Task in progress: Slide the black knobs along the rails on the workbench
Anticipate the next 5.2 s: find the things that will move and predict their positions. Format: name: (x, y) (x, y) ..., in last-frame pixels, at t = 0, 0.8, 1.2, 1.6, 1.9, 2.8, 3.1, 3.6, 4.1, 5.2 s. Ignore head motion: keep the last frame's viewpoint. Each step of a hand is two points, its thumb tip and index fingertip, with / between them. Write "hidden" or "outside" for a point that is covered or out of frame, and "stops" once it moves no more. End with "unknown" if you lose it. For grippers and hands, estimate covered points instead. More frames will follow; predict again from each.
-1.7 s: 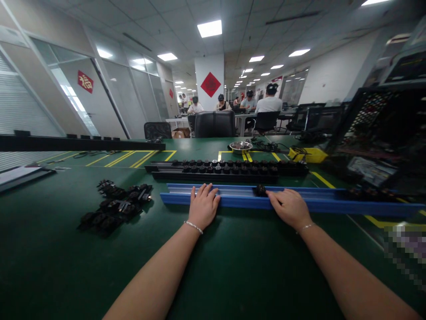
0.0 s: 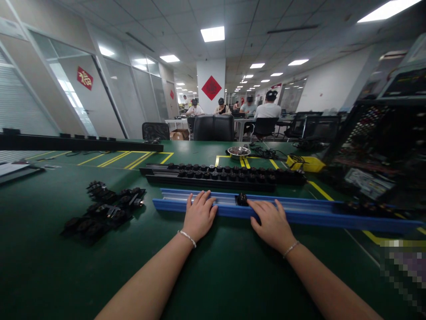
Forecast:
black knob: (241, 199) (236, 198) (236, 197) (234, 196) (231, 197) (225, 197) (219, 197) (206, 194) (196, 194) (185, 193)
left hand: (216, 206)/(217, 199) (240, 219)/(245, 199) (244, 219)/(248, 198) (240, 218)/(243, 200) (236, 218)/(239, 199) (234, 211)/(234, 199) (229, 208)/(228, 198) (213, 204)/(214, 197) (203, 201)/(205, 196) (190, 198)/(193, 193)

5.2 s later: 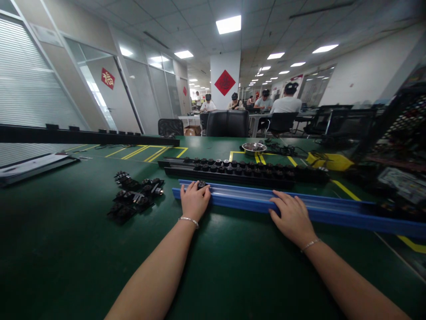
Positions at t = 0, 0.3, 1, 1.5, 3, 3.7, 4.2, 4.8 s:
black knob: (202, 185) (199, 184) (194, 184) (189, 182) (163, 185) (160, 180) hidden hidden
left hand: (207, 189)/(209, 186) (204, 188)/(206, 185) (202, 188)/(202, 184) (196, 186)/(197, 181) (169, 184)/(172, 184) (168, 179)/(168, 179) (209, 190)/(210, 182) (210, 192)/(211, 185)
right hand: (272, 209)/(269, 202) (274, 207)/(271, 204) (273, 207)/(271, 203) (273, 207)/(270, 202) (273, 208)/(271, 202) (337, 198)/(352, 189) (355, 204)/(379, 199) (357, 205)/(379, 200)

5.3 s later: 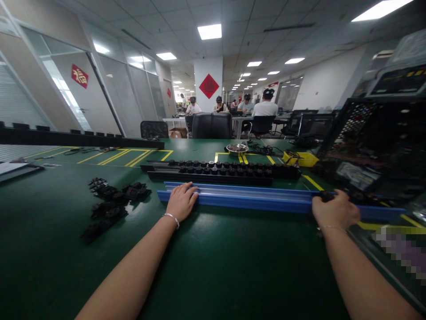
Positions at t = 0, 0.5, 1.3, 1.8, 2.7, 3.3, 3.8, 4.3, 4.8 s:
black knob: (328, 196) (323, 196) (310, 195) (305, 195) (297, 194) (289, 193) (285, 194) (281, 193) (278, 193)
right hand: (317, 195)/(335, 192) (314, 194)/(329, 190) (303, 194)/(314, 187) (297, 193)/(309, 187) (290, 194)/(297, 187) (283, 194)/(291, 187) (280, 193)/(287, 186) (277, 193)/(283, 187) (275, 194)/(280, 188)

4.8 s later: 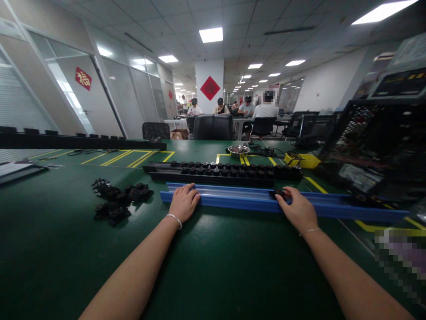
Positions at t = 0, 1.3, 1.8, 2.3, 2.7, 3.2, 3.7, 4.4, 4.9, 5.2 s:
black knob: (280, 195) (271, 193) (268, 194) (263, 193) (260, 193) (256, 193) (254, 192) (250, 192) (248, 192) (247, 192)
left hand: (199, 195)/(199, 195) (199, 195)/(199, 194) (199, 195)/(199, 195) (199, 195)/(199, 195) (199, 195)/(199, 195) (199, 195)/(199, 195) (199, 196)/(198, 190) (214, 201)/(213, 187) (258, 205)/(255, 189) (265, 208)/(258, 189)
right hand: (277, 195)/(282, 190) (275, 195)/(277, 191) (274, 196)/(273, 197) (270, 198)/(268, 196) (267, 200)/(265, 195) (265, 202)/(262, 195) (262, 202)/(260, 194) (257, 204)/(256, 194) (259, 206)/(253, 194) (264, 208)/(253, 197)

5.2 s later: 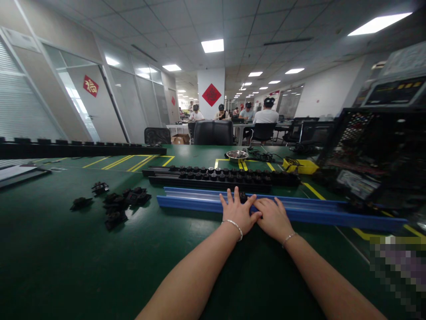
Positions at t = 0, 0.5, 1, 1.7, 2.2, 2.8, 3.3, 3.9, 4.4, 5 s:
black knob: (242, 197) (241, 196) (237, 195) (230, 195) (223, 194) (215, 193) (212, 192) (201, 192) (196, 191) (190, 191)
left hand: (261, 214)/(254, 195) (258, 212)/(251, 197) (250, 208)/(246, 197) (244, 207)/(239, 196) (234, 201)/(233, 195) (223, 198)/(224, 196) (221, 199)/(221, 196) (208, 195)/(209, 196) (201, 194)/(203, 194) (195, 193)/(198, 193)

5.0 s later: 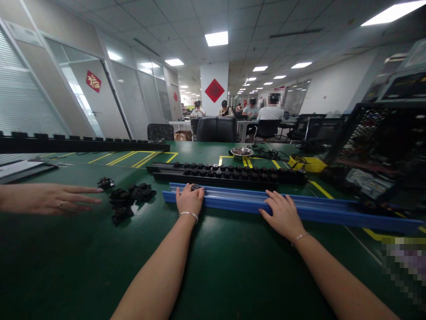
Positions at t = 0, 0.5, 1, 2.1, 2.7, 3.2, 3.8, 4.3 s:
black knob: (196, 188) (191, 187) (185, 187) (177, 186) (173, 186) (170, 185) (167, 185) (160, 185)
left hand: (200, 190)/(203, 190) (196, 188)/(197, 190) (191, 187)/(192, 189) (184, 186)/(186, 188) (178, 185)/(181, 184) (174, 184)/(178, 184) (172, 184)/(177, 186) (163, 183)/(169, 184)

